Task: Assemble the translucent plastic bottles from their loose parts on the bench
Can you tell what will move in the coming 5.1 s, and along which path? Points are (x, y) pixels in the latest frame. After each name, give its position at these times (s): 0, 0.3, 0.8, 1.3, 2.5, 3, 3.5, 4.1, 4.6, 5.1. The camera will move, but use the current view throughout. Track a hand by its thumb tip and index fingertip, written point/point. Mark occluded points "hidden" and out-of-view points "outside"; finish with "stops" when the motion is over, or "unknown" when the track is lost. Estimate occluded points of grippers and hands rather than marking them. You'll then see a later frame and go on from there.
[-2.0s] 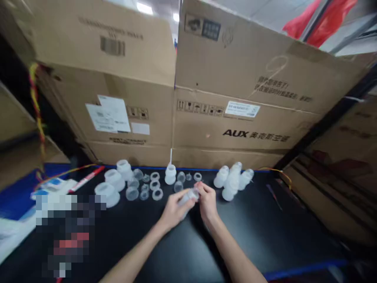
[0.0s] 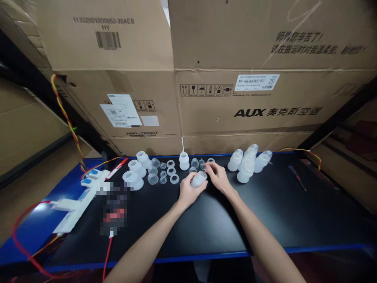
translucent bottle body: (199, 180) (200, 182) (195, 195) (194, 192) (182, 166) (193, 175) (190, 177) (182, 167) stops
translucent screw ring: (203, 175) (206, 179) (204, 180) (215, 166) (211, 169) stops
left hand: (206, 182)/(201, 179) (209, 186)/(203, 180) (201, 184)/(208, 194) (196, 178)/(206, 188) (187, 168)/(180, 162) (195, 184)/(189, 167) (196, 183)/(191, 173) (185, 172)/(180, 166) (184, 171)/(179, 164) (185, 171)/(176, 157)
right hand: (205, 167)/(203, 168) (203, 179)/(202, 173) (206, 184)/(204, 167) (214, 169)/(217, 158) (227, 161)/(234, 150) (225, 162)/(229, 151) (225, 162)/(227, 154) (206, 179)/(205, 179) (200, 181)/(195, 178) (207, 172)/(202, 164)

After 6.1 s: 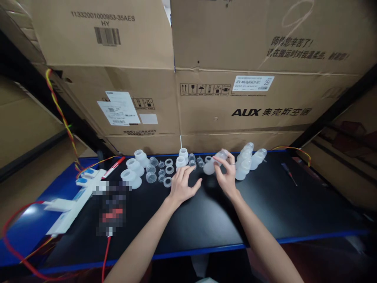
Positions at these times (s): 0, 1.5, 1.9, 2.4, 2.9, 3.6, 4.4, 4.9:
translucent bottle body: (213, 164) (197, 185) (196, 192) (201, 187) (201, 196) (201, 193) (200, 186) (199, 183)
clear dome cap: (224, 155) (204, 170) (204, 173) (206, 171) (211, 173) (193, 172) stops
clear bottle nipple: hidden (204, 171) (204, 174) (205, 172) (207, 180) (207, 183) (206, 181) (208, 178)
translucent screw ring: (220, 158) (203, 174) (203, 177) (205, 176) (206, 184) (206, 186) (204, 183) (204, 181)
left hand: (199, 178)/(195, 167) (202, 176)/(205, 175) (203, 179)/(205, 178) (205, 175)/(206, 179) (207, 186)/(209, 183) (211, 190)/(209, 186) (207, 188)/(207, 179) (205, 186)/(205, 175)
right hand: (216, 163)/(212, 158) (205, 169)/(204, 163) (208, 169)/(203, 166) (210, 165)/(206, 161) (208, 171)/(206, 165) (199, 179)/(197, 174) (205, 180)/(212, 185) (209, 174)/(212, 183)

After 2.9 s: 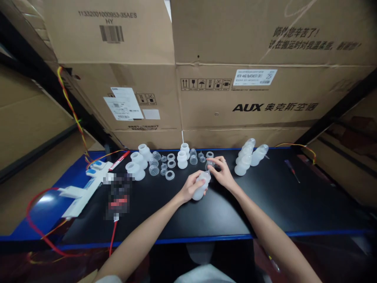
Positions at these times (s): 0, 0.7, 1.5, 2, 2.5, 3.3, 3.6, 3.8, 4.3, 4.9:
translucent bottle body: (200, 187) (200, 186) (200, 179) (199, 176) (205, 183) (201, 178) (201, 177) (196, 174) (179, 167) (179, 163)
clear dome cap: (210, 166) (193, 165) stops
clear bottle nipple: (207, 173) (207, 176) (206, 174) (208, 172) (205, 164) stops
translucent screw ring: (206, 177) (205, 179) (205, 176) (204, 174) (210, 182) (206, 176) (211, 172) (224, 158) (214, 168) (214, 167)
left hand: (206, 178)/(209, 177) (210, 183)/(209, 180) (207, 181)/(208, 172) (205, 179)/(205, 169) (211, 188)/(210, 177) (207, 180)/(205, 174) (209, 183)/(203, 174) (202, 177)/(199, 172) (183, 168)/(179, 162) (183, 164)/(178, 158)
right hand: (208, 165)/(207, 159) (200, 173)/(198, 168) (205, 173)/(212, 178) (209, 167)/(212, 176) (206, 167)/(207, 164) (203, 176)/(203, 172) (209, 171)/(208, 165) (221, 159)/(227, 150) (213, 170)/(213, 158) (242, 154)/(251, 148)

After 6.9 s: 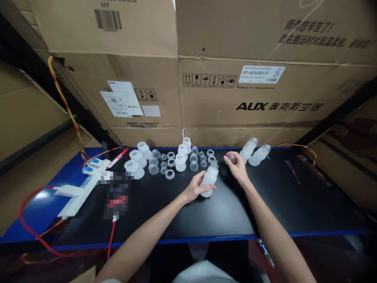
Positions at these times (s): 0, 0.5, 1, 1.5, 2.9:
translucent bottle body: (208, 182) (208, 182) (210, 181) (209, 181) (189, 176)
clear dome cap: (231, 159) (231, 159) (235, 158) (232, 158) (208, 175)
left hand: (214, 188)/(212, 180) (214, 186)/(211, 180) (213, 184)/(211, 179) (213, 184)/(210, 178) (189, 172)/(192, 160)
right hand: (224, 157)/(227, 156) (226, 156)/(231, 149) (232, 154)/(240, 147) (231, 151)/(242, 146) (209, 173)/(209, 161)

